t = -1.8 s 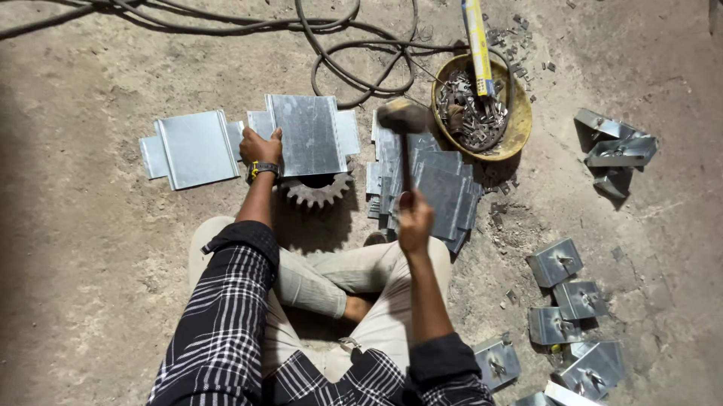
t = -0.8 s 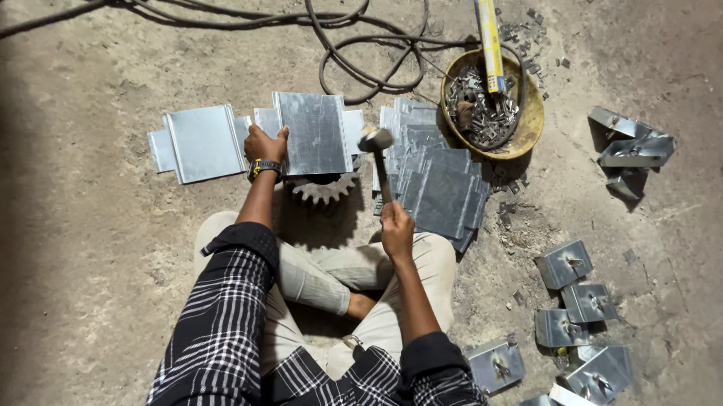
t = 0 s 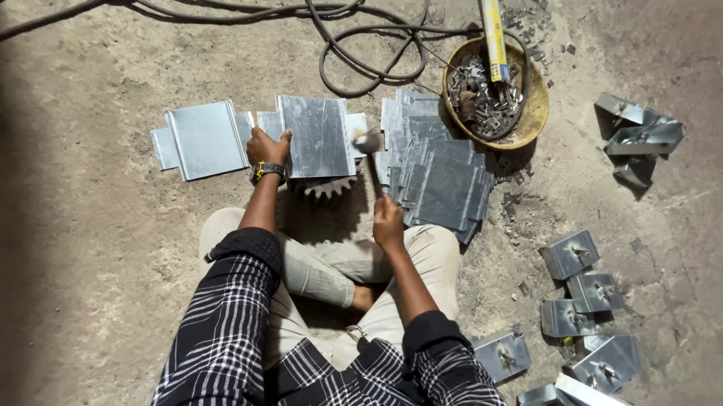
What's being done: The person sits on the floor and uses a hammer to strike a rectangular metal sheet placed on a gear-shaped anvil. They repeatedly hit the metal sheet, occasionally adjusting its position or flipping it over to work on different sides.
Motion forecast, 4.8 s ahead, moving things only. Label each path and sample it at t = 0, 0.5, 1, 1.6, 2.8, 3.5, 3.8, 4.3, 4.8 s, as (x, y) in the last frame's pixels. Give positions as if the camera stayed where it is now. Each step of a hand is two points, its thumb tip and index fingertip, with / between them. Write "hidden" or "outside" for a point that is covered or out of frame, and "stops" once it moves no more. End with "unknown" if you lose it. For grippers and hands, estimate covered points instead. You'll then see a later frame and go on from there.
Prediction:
hammer with wooden handle: (373, 167) (370, 165) (367, 173) (369, 169) (384, 156) (371, 164) (385, 150) (381, 143) (366, 151)
rectangular metal sheet with side tabs: (314, 138) (314, 138) (312, 140) (313, 147) (322, 166) (322, 172) (326, 178) stops
left hand: (290, 133)/(262, 138) (289, 135)/(262, 140) (289, 137)/(261, 142) (290, 142)/(263, 146) (297, 161)/(268, 163) (298, 168)/(270, 173) stops
right hand: (382, 198)/(379, 201) (381, 195)/(379, 196) (380, 196)/(381, 205) (381, 196)/(381, 199) (396, 193)/(390, 205) (384, 193)/(380, 199) (390, 186)/(388, 195) (385, 181)/(382, 188) (377, 179)/(376, 183)

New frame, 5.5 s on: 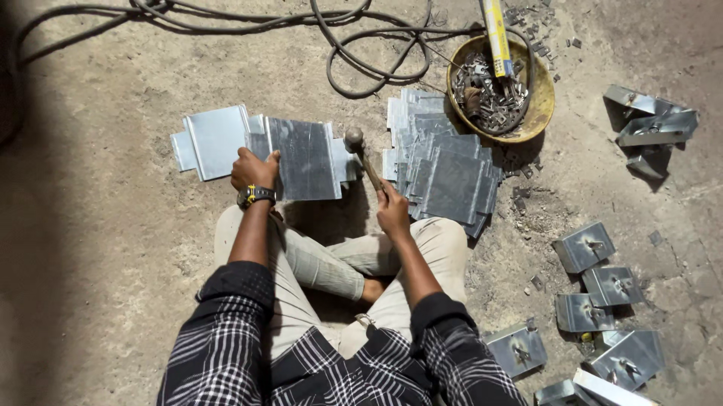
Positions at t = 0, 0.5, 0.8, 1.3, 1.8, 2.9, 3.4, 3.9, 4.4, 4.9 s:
hammer with wooden handle: (366, 164) (369, 169) (368, 171) (399, 165) (402, 171) (371, 150) (435, 132) (473, 98) (384, 126) (365, 164)
rectangular metal sheet with side tabs: (302, 159) (303, 161) (303, 159) (315, 163) (324, 177) (327, 188) (329, 188) (329, 187) (324, 179) (324, 177)
left hand: (278, 156)/(251, 162) (279, 154)/(252, 160) (278, 156)/(251, 162) (366, 231)/(353, 228) (297, 171)/(274, 143) (300, 192)/(275, 184) (299, 188)/(274, 182) (299, 187)/(274, 182) (295, 183)/(272, 181) (293, 180)/(270, 178)
right hand: (380, 192)/(381, 178) (384, 203)/(384, 188) (382, 199)/(383, 191) (408, 197)/(410, 190) (409, 201)/(409, 195) (390, 173)/(392, 156) (417, 171)/(418, 158) (449, 165)/(454, 145) (401, 172)/(402, 153) (386, 179)/(389, 160)

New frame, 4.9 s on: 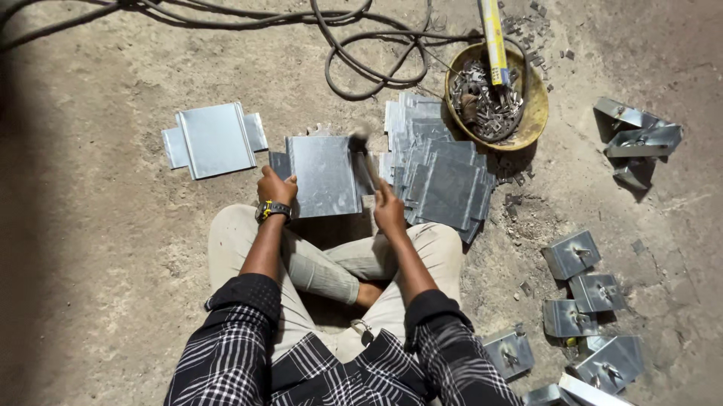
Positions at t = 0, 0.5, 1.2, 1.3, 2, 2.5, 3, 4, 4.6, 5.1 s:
hammer with wooden handle: (368, 165) (443, 121) (422, 140) (368, 159) (369, 168) (447, 132) (465, 110) (367, 171) (371, 169) (485, 162)
rectangular metal sheet with side tabs: (323, 176) (324, 172) (324, 166) (322, 166) (325, 163) (321, 158) (322, 153) (320, 149) (323, 140) (320, 138)
left hand: (293, 178)/(270, 175) (295, 176)/(272, 173) (294, 168)/(271, 165) (293, 167)/(270, 163) (295, 162)/(272, 158) (293, 159)/(271, 157) (294, 155)/(271, 153) (291, 147)/(268, 146) (294, 141)/(271, 139) (291, 139)/(270, 139)
right hand: (389, 180)/(393, 161) (414, 164)/(425, 147) (406, 172)/(411, 157) (382, 183)/(386, 167) (385, 185)/(387, 170) (419, 173)/(433, 153) (439, 174)/(451, 154) (387, 189)/(393, 173) (386, 197)/(390, 179) (426, 194)/(428, 188)

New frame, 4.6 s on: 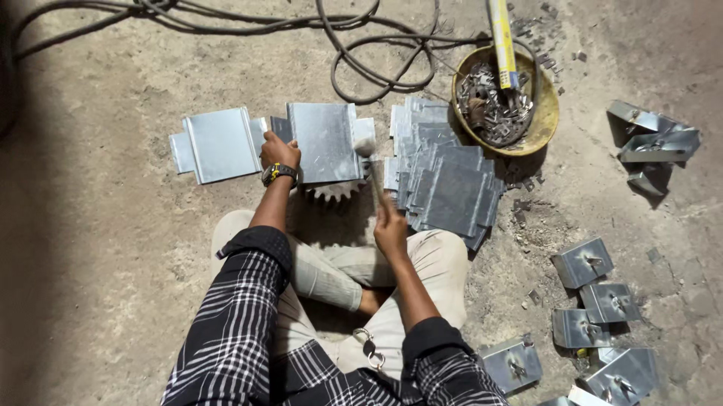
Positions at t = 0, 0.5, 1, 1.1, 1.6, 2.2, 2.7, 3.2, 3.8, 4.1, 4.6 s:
hammer with wooden handle: (373, 171) (488, 163) (470, 127) (499, 154) (418, 152) (429, 140) (405, 151) (406, 149) (409, 136) (372, 171) (368, 176)
rectangular metal sheet with side tabs: (324, 142) (321, 140) (320, 138) (320, 141) (321, 138) (322, 141) (324, 142) (324, 142) (327, 153) (323, 154) (325, 160)
left hand: (295, 143)/(272, 141) (292, 141)/(271, 142) (289, 140)/(267, 139) (290, 141)/(268, 140) (291, 140)/(270, 138) (292, 142)/(270, 140) (293, 143)/(271, 141) (292, 146)/(271, 144) (294, 150)/(272, 148) (294, 154)/(274, 153) (295, 160)/(274, 157)
right hand: (388, 199)/(392, 181) (428, 196)/(430, 190) (446, 197)/(459, 174) (445, 200)/(451, 188) (413, 209)/(421, 184) (416, 192)/(426, 173) (408, 203)/(412, 181) (406, 204)/(414, 185) (409, 191)/(415, 170) (386, 200)/(387, 181) (386, 197)/(387, 176)

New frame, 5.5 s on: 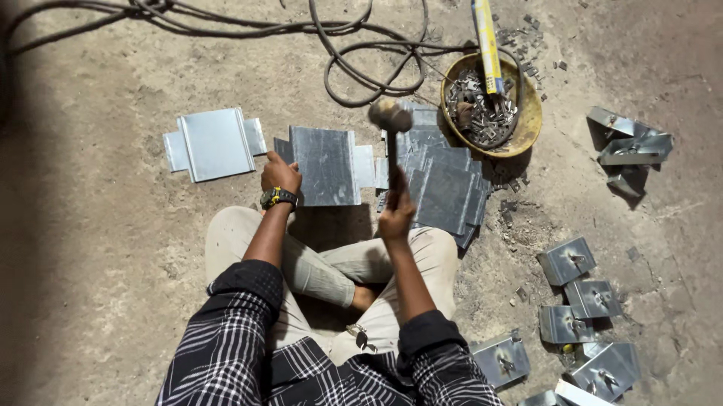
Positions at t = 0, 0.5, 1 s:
hammer with wooden handle: (392, 145) (376, 148) (369, 160)
left hand: (294, 166)/(274, 162) (293, 175)/(272, 172) (292, 180)/(270, 177)
right hand: (390, 195)/(396, 173) (382, 191)/(385, 167) (380, 189)/(381, 170)

